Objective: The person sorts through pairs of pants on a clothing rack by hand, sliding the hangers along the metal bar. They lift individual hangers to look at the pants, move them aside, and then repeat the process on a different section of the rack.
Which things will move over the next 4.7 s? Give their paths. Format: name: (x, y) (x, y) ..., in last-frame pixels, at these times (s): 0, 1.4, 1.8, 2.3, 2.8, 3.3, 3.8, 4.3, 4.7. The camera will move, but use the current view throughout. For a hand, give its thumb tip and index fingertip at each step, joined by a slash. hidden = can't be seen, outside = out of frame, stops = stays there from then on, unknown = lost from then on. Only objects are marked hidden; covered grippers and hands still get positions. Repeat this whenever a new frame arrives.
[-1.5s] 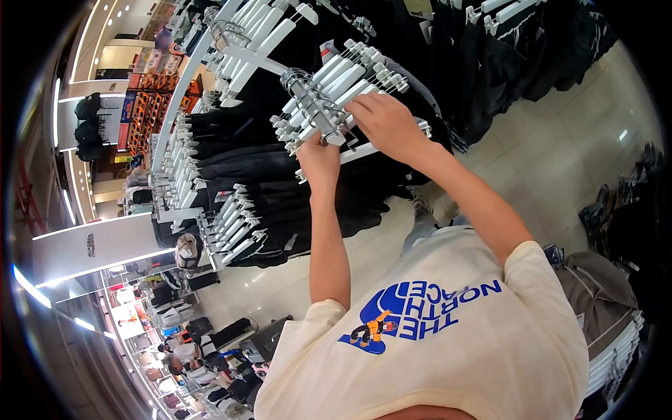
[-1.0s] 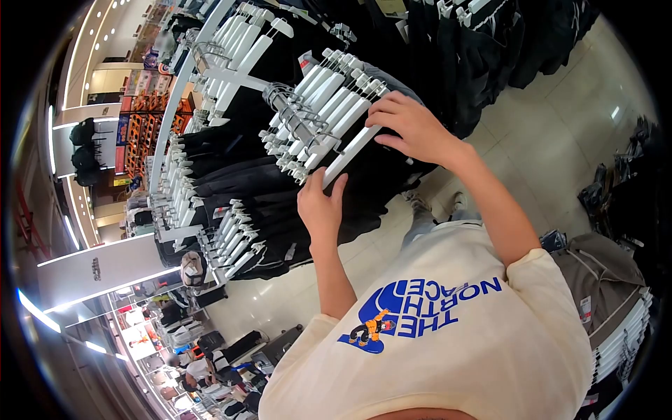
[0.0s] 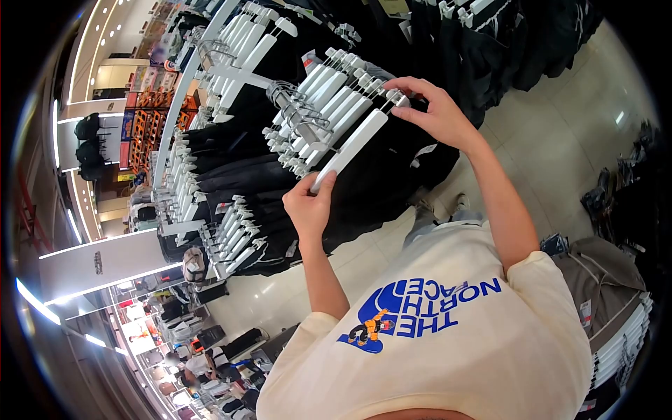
left hand: (331, 172)/(323, 176) (311, 147)/(300, 135) (339, 161)/(313, 155) (447, 130)/(455, 117) outside outside outside stops
right hand: (397, 111)/(387, 89) (393, 124)/(389, 99) (398, 125)/(390, 98) (461, 101)/(457, 90) (560, 164)/(563, 161) (567, 86)/(566, 85) outside outside outside

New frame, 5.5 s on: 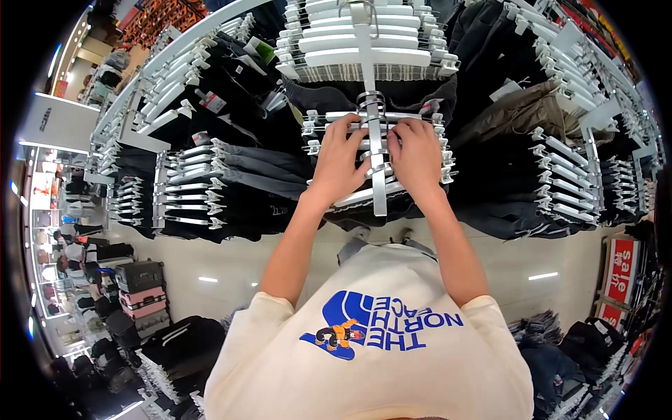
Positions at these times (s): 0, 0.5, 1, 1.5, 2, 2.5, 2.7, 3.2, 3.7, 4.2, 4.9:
black pants on white clip hanger: hidden (375, 154) (369, 148) (371, 141) (381, 141) stops
left hand: (370, 158)/(369, 132) (368, 159)/(369, 130) (364, 157)/(370, 126) (371, 161)/(369, 130) (362, 146)/(370, 127) (346, 124)/(350, 112) (315, 50)/(316, 37) (344, 26)/(338, 22) (347, 24)/(342, 23) stops
right hand: (392, 133)/(395, 130) (388, 137)/(391, 132) (388, 137)/(391, 132) (390, 147)/(385, 132) (428, 87)/(422, 74) (386, 23)/(385, 15) (387, 23)/(381, 14) (392, 30)/(389, 22) (391, 29)/(392, 27) (389, 30)/(390, 27) (392, 37)/(391, 32)

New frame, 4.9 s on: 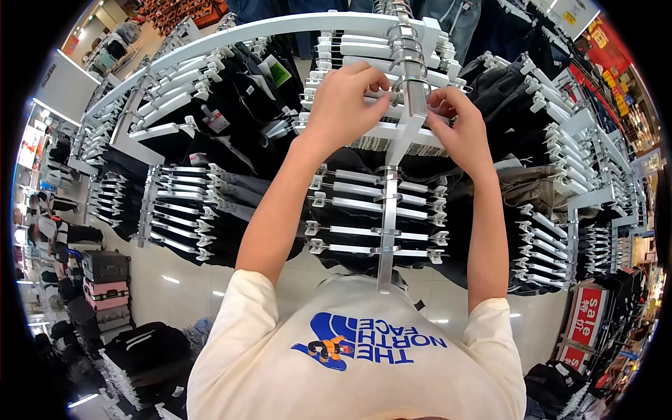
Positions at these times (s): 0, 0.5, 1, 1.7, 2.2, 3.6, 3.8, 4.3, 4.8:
dark gray pants on white clip hanger: (376, 251) (376, 251) (376, 251) (382, 247) (382, 265) (385, 253) stops
dark pants on white clip hanger: (376, 233) (376, 233) (376, 233) (376, 233) (376, 233) (391, 241) stops
black pants on white clip hanger: (378, 208) (378, 208) (378, 208) (378, 208) (378, 208) (378, 208) (385, 204) (381, 225) (390, 218)
pants with striped waistband on white hanger: (391, 132) (394, 134) (398, 127) (387, 117) stops
left hand: (388, 94)/(385, 89) (385, 134)/(380, 127) (381, 133)/(388, 120) (352, 253)/(346, 243) (363, 272)/(343, 273) (375, 220)/(359, 209) (367, 218)/(359, 214) (369, 228)/(367, 220) (363, 222)/(364, 206)
right hand: (427, 112)/(427, 105) (421, 107)/(421, 101) (439, 174)/(444, 168) (413, 258)/(419, 249) (417, 267)/(421, 257) (425, 269)/(434, 254) (430, 246)/(436, 230) (412, 241)/(413, 234) (413, 230)/(418, 216)

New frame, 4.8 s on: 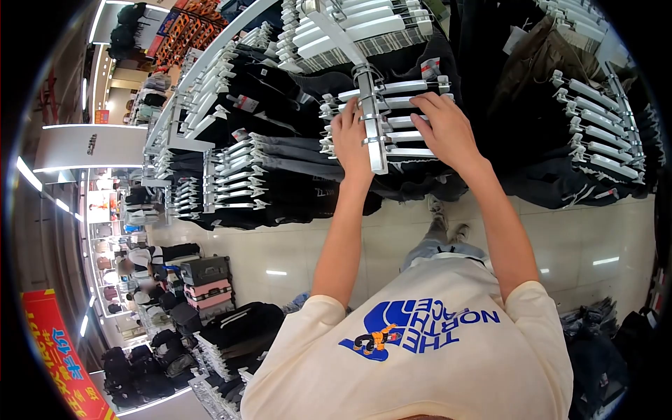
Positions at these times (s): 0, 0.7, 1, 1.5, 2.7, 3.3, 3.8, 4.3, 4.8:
brown pants on white clip hanger: (541, 59) (541, 59) (541, 59) (541, 59) (541, 59) (558, 65) (561, 71) (567, 77) (578, 80)
left hand: (374, 130)/(369, 116) (372, 115)/(360, 87) (371, 118)/(362, 103) (359, 120)/(358, 116) (589, 164)/(596, 159) (598, 106)/(592, 98) (598, 90)/(579, 90) (600, 94)/(579, 93) (603, 111)/(593, 99)
right hand: (416, 118)/(415, 103) (408, 116)/(412, 91) (410, 118)/(416, 96) (417, 124)/(417, 107) (535, 250)/(541, 236) (568, 257)/(572, 249) (645, 154)/(647, 143) (620, 121)/(617, 116) (615, 117)/(614, 111)

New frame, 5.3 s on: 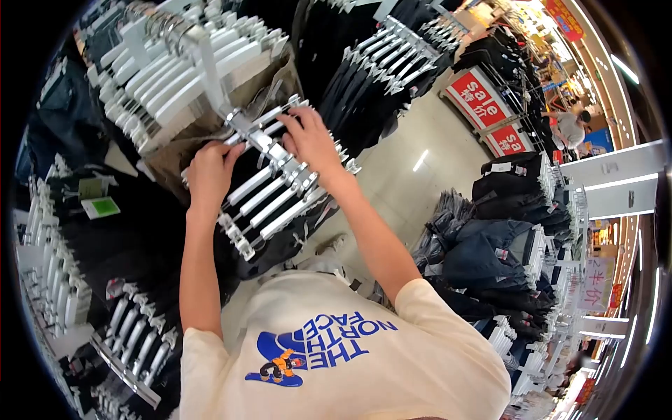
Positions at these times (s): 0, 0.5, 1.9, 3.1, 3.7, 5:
black pants on white clip hanger: (257, 139) (251, 156) (243, 154) stops
black pants on white clip hanger: (255, 183) (255, 183) (261, 160) (250, 162) stops
black pants on white clip hanger: (265, 193) (265, 193) (273, 170) (269, 167) stops
black pants on white clip hanger: (275, 206) (275, 206) (275, 206) (279, 177) (281, 178) (272, 180)
gray drawstring pants on white clip hanger: (288, 217) (288, 217) (288, 217) (288, 217) (295, 202) (294, 203)
left hand: (241, 145)/(230, 151) (245, 165)/(236, 159) (263, 182)/(252, 183) (271, 189)/(259, 190) (274, 190)/(264, 193) (329, 229)/(340, 217)
right hand: (286, 137)/(282, 116) (288, 140)/(282, 120) (284, 133)/(282, 116) (296, 132)/(291, 121) (310, 191)/(313, 178) (321, 202)/(321, 179)

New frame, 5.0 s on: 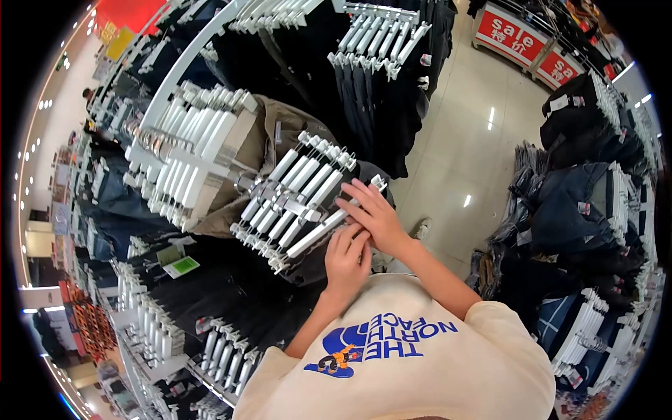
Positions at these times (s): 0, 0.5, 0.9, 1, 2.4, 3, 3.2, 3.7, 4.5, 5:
gray drawstring pants on white clip hanger: (323, 229) (334, 214) stops
black pants on white clip hanger: hidden hidden hidden hidden (371, 28) (370, 27) (370, 27) (374, 26) (374, 24) (359, 34)
left hand: (364, 243)/(368, 231) (416, 204)/(421, 191) (452, 147)/(456, 135) (459, 125)/(461, 114) (385, 36)/(357, 30) (375, 35)/(354, 31) (377, 35)/(355, 33) (386, 41)/(368, 33) (387, 40)/(377, 32) (389, 40)/(380, 33)
right hand: (350, 220)/(339, 201) (410, 191)/(406, 168) (469, 152)/(465, 141) (485, 142)/(481, 133) (425, 17)/(416, 9) (369, 26)/(353, 21) (366, 27)/(354, 23) (365, 27)/(360, 30) (375, 21)/(370, 20) (366, 22)/(362, 21)

